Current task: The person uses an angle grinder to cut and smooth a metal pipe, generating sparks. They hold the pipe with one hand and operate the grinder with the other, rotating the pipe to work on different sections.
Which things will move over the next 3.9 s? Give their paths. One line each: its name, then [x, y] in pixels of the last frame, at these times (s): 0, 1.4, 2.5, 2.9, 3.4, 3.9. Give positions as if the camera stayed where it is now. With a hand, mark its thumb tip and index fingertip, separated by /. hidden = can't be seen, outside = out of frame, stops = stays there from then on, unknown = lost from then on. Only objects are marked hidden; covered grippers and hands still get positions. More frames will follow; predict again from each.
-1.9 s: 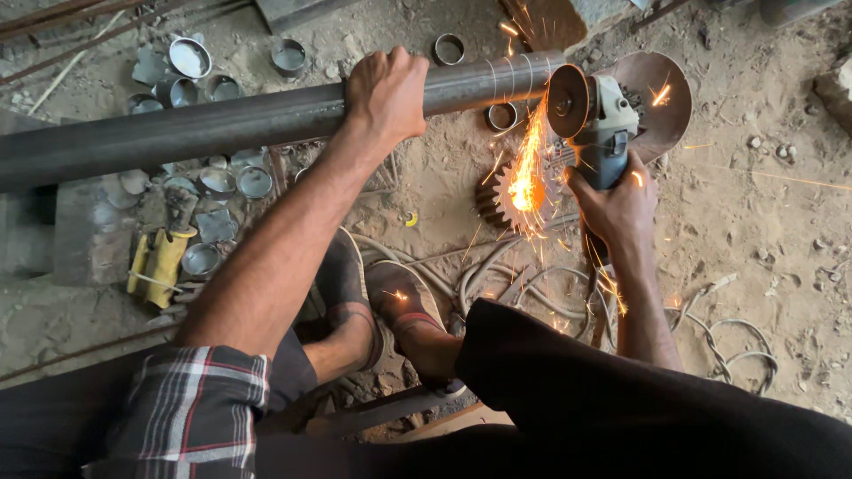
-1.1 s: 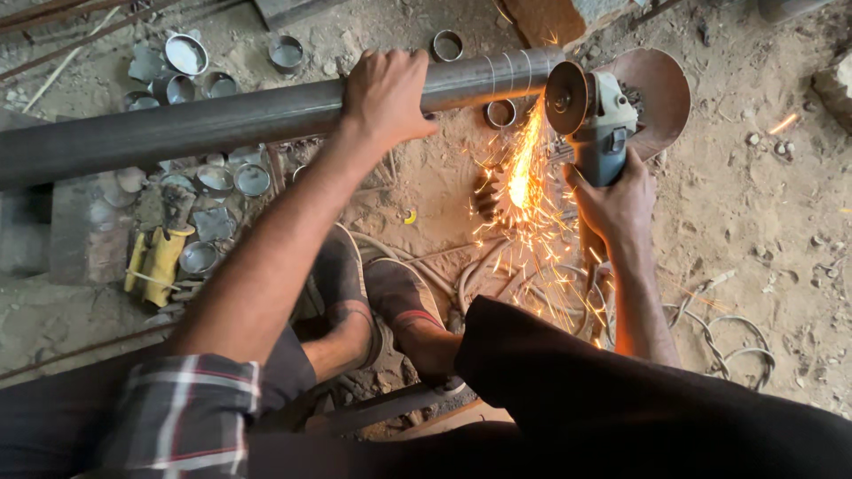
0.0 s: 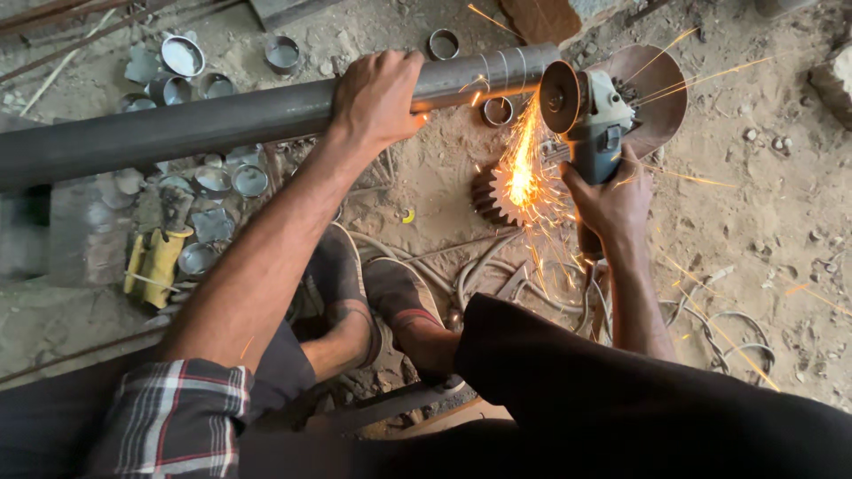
angle grinder: [595, 130] [596, 128] [596, 127] [593, 171] [602, 208] [594, 156]
left hand: [419, 112]/[410, 76] [423, 111]/[414, 57] [427, 115]/[417, 53] [421, 115]/[415, 61] [410, 122]/[396, 71] [409, 123]/[399, 72]
right hand: [564, 169]/[595, 155] [564, 166]/[597, 153] [565, 166]/[598, 154] [566, 198]/[585, 203] [574, 237]/[587, 227] [564, 178]/[588, 168]

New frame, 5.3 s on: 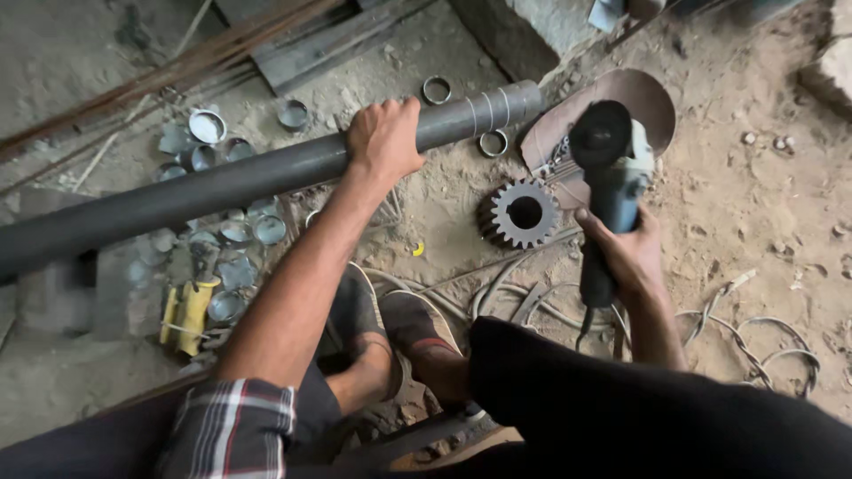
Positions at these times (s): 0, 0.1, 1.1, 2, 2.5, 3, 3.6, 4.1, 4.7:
angle grinder: [614, 186] [631, 191] [647, 240] [588, 267] hidden hidden [587, 180] [575, 177] [573, 177]
long gray metal pipe: [272, 173] [267, 173] [238, 178] [293, 190] [177, 193] [188, 201] [305, 177] stops
left hand: [416, 154]/[406, 113] [415, 154]/[409, 109] [287, 205]/[265, 107] [256, 220]/[222, 193] [304, 186]/[257, 169] [271, 199]/[266, 179] [217, 236]/[208, 223] [214, 237]/[201, 222] [219, 239]/[213, 204]
right hand: [580, 218]/[604, 212] [591, 226]/[618, 217] [684, 253]/[614, 237] [564, 292]/[555, 282] unknown

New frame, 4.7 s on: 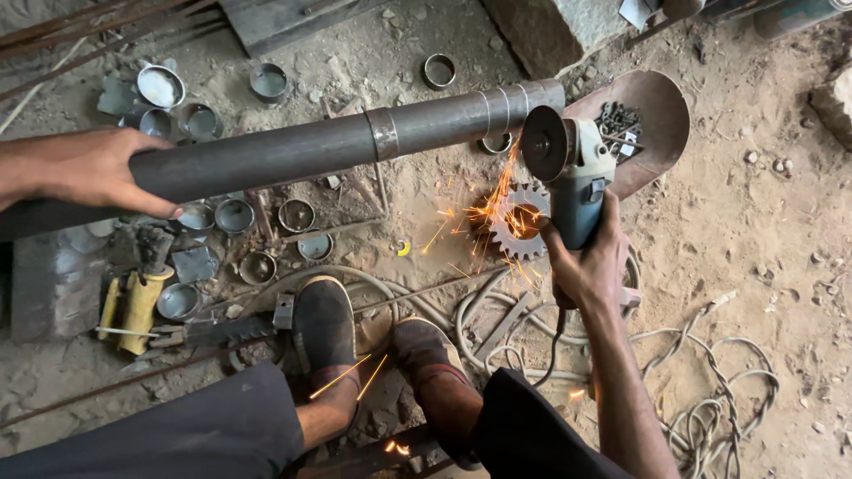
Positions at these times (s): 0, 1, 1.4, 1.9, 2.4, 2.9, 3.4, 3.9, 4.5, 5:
long gray metal pipe: [282, 154] [180, 177] [213, 169] [250, 161] stops
left hand: [175, 221]/[169, 177] [257, 197]/[236, 153] [250, 200]/[231, 158] [238, 203]/[218, 156] [235, 202]/[214, 152] [235, 202]/[214, 155] [235, 200]/[213, 154] [234, 199]/[211, 150] stops

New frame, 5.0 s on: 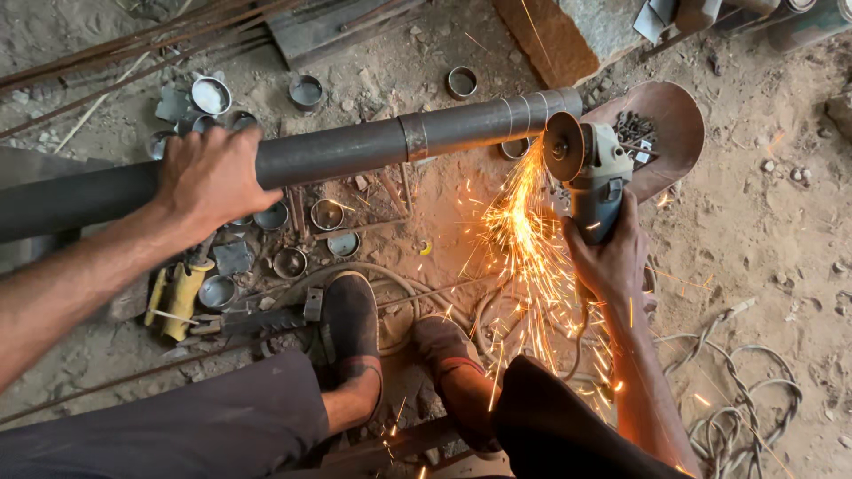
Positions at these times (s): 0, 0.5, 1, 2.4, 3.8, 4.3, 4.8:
angle grinder: [595, 188] [597, 186] [597, 185] [604, 211] [660, 285] [653, 281] [655, 288]
long gray metal pipe: [290, 160] [289, 160] [288, 161] [322, 159] [402, 137] stops
left hand: [274, 194]/[246, 155] [266, 198]/[251, 160] [265, 201]/[243, 157] [261, 205]/[243, 162] [526, 268]/[508, 188] [517, 273]/[502, 191] [509, 271]/[499, 191]
right hand: [568, 220]/[607, 191] [567, 220]/[607, 191] [568, 219]/[607, 192] [574, 233]/[619, 208] [620, 300]/[650, 291] [612, 299]/[642, 288] [614, 304]/[646, 294]

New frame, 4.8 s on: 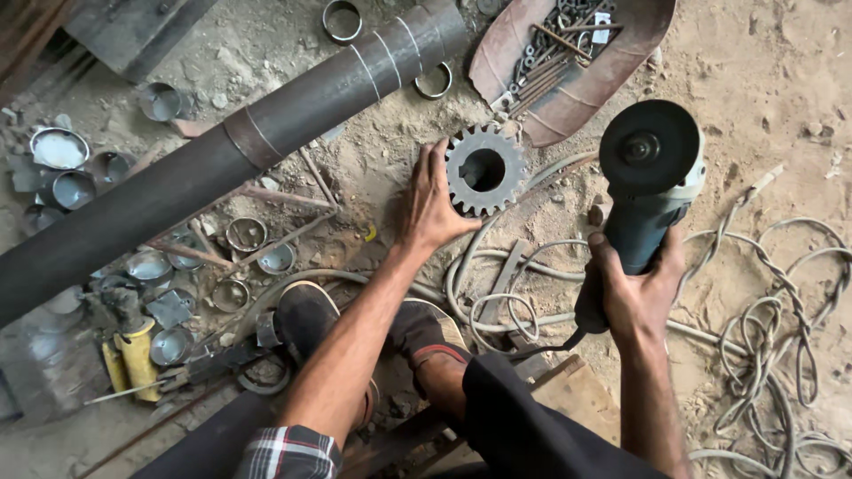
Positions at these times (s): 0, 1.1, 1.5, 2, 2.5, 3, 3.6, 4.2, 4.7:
angle grinder: [642, 206] [640, 208] [624, 217] [579, 200] [551, 133] [524, 121] [531, 118] [537, 118] [537, 110]
long gray metal pipe: [229, 152] [229, 152] [229, 152] [229, 152] [150, 208] [212, 180] [155, 208] [160, 206] [160, 204]
toothed steel gear: [482, 170] [465, 189] stops
left hand: [484, 221]/[444, 137] [467, 245]/[426, 157] [459, 246]/[417, 169] [411, 268]/[394, 192] [130, 276]/[77, 177] [175, 269]/[163, 213] [165, 265]/[148, 242] stops
right hand: [596, 239]/[635, 215] [598, 242]/[633, 216] [586, 251]/[620, 217] [549, 239]/[583, 198] [527, 184]/[583, 120] [510, 174]/[557, 110] [508, 169]/[555, 114] [514, 171]/[565, 109] [513, 166]/[557, 115]

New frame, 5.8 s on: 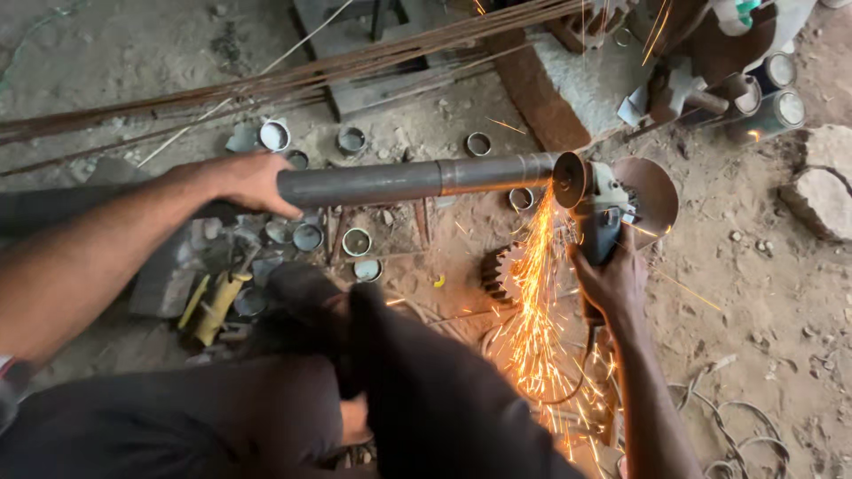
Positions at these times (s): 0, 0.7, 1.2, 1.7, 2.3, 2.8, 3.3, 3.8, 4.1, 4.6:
long gray metal pipe: [296, 189] [318, 192] [333, 182] stops
left hand: [294, 221]/[287, 194] [273, 226]/[271, 197] [266, 223]/[262, 187] [271, 224]/[267, 184] [276, 222]/[268, 180] [279, 221]/[265, 178] [285, 219]/[269, 176] [270, 223]/[263, 184] stops

